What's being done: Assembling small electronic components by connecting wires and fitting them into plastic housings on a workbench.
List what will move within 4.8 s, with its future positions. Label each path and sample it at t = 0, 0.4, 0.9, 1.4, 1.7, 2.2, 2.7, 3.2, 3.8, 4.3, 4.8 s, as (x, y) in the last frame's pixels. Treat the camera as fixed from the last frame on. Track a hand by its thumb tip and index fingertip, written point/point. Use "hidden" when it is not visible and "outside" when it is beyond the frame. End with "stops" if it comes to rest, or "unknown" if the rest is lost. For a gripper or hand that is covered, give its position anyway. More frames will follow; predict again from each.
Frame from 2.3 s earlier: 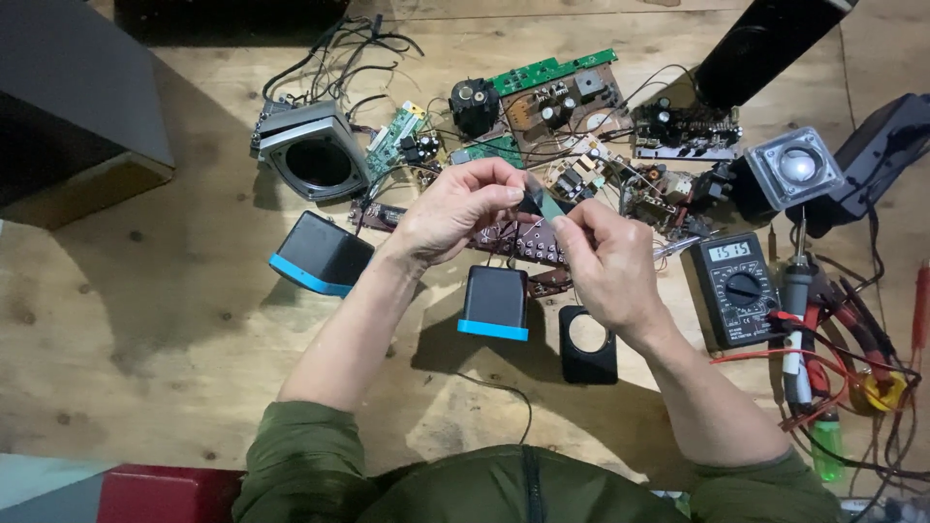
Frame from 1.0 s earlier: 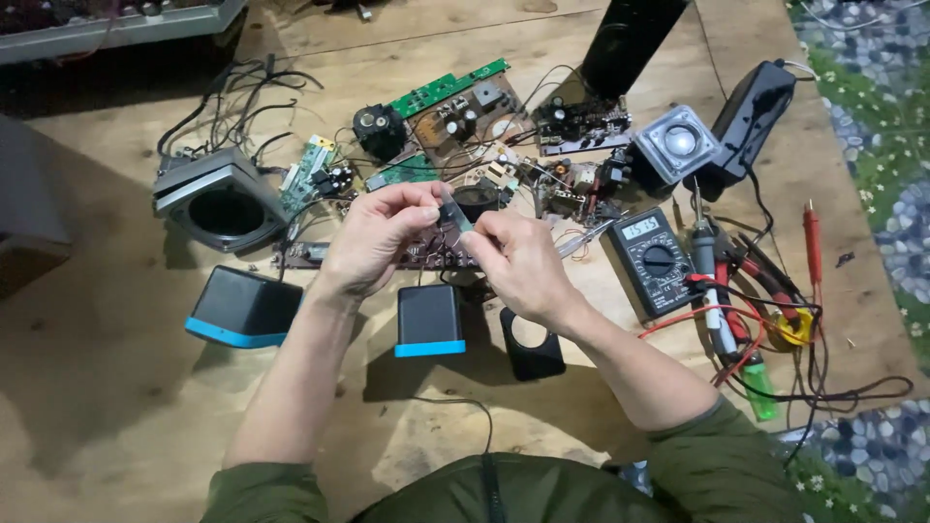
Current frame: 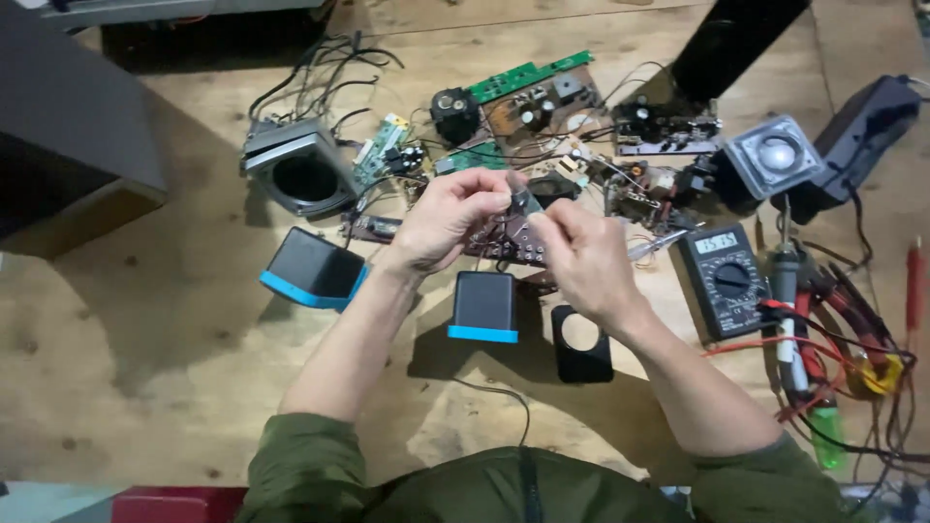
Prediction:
metal utility blade: (525, 199) (532, 195) (533, 192) (533, 190) (534, 182) (545, 159) (586, 139) (548, 164) (548, 174) (523, 192) (522, 184)
roll of black electrical tape: (552, 190) (552, 194) (557, 199) (546, 200) (546, 206) (545, 226) (570, 205) (550, 218) (530, 203) (519, 195) (521, 171)
small green circuit board with wires: (507, 202) (503, 194) (508, 197) (508, 198) (510, 209) (508, 222) (508, 211) (531, 224) (511, 198) stops
left hand: (516, 197)/(512, 195) (498, 194)/(496, 190) (509, 194)/(506, 192) (505, 195)/(506, 195) (513, 208)/(514, 209) (515, 216)/(516, 217) (501, 201)/(509, 197) (543, 230)/(540, 208) (522, 197)/(518, 192) (507, 188)/(498, 181) (501, 197)/(496, 189)
right hand: (534, 218)/(535, 241) (551, 217)/(545, 237) (552, 213)/(547, 237) (552, 212)/(543, 231) (568, 189)/(554, 214) (560, 189)/(556, 198) (597, 175)/(599, 174) (561, 195)/(566, 192) (559, 201)/(548, 194) (528, 218)/(514, 200) (539, 206)/(524, 198)

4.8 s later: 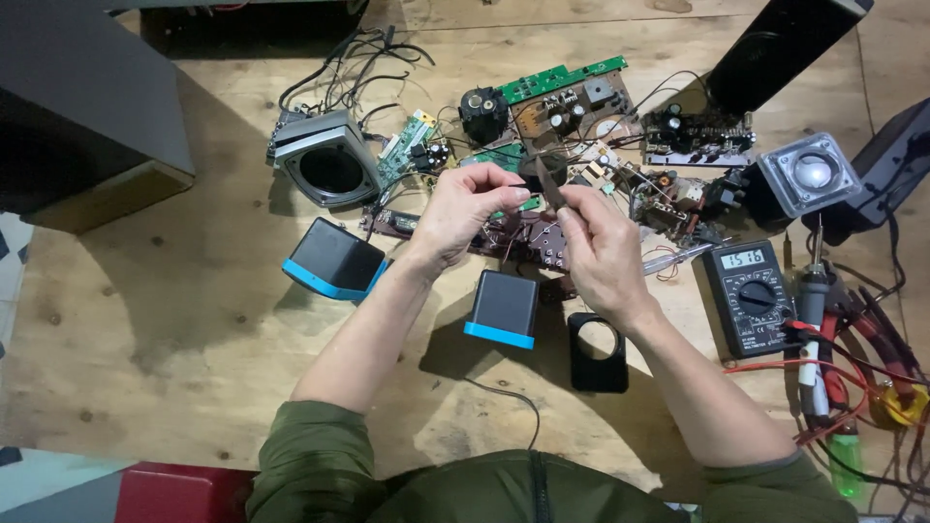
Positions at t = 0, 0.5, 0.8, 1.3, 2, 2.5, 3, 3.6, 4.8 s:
metal utility blade: (549, 186) (544, 191) (545, 191) (546, 191) (549, 196) (551, 194) (552, 194) (551, 198) (585, 207)
roll of black electrical tape: (548, 173) (556, 170) (558, 173) (559, 173) (564, 176) (567, 177) (566, 178) (564, 180) (551, 194)
left hand: (526, 198)/(521, 190) (532, 198)/(526, 191) (535, 200)/(529, 192) (534, 200)/(530, 192) (539, 205)/(541, 201) (543, 209)/(545, 204) (542, 205)/(544, 200) (541, 206)/(542, 198) (536, 200)/(530, 187)
right hand: (565, 209)/(551, 201) (562, 209)/(551, 219) (561, 210)/(551, 218) (560, 212)/(552, 222) (559, 212)/(554, 232) (561, 211)/(560, 232) (560, 215)/(562, 232) (557, 217)/(554, 233) (562, 214)/(572, 185)

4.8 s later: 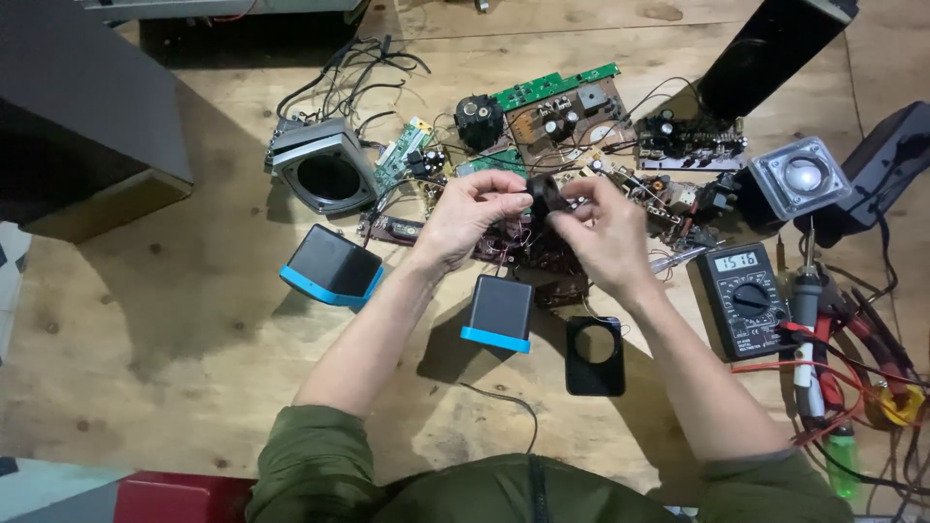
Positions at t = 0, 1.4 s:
metal utility blade: (578, 212) (658, 314)
roll of black electrical tape: (545, 199) (885, 327)
left hand: (530, 205)/(524, 192) (528, 229)/(516, 192)
right hand: (555, 219)/(566, 190) (658, 341)/(682, 307)

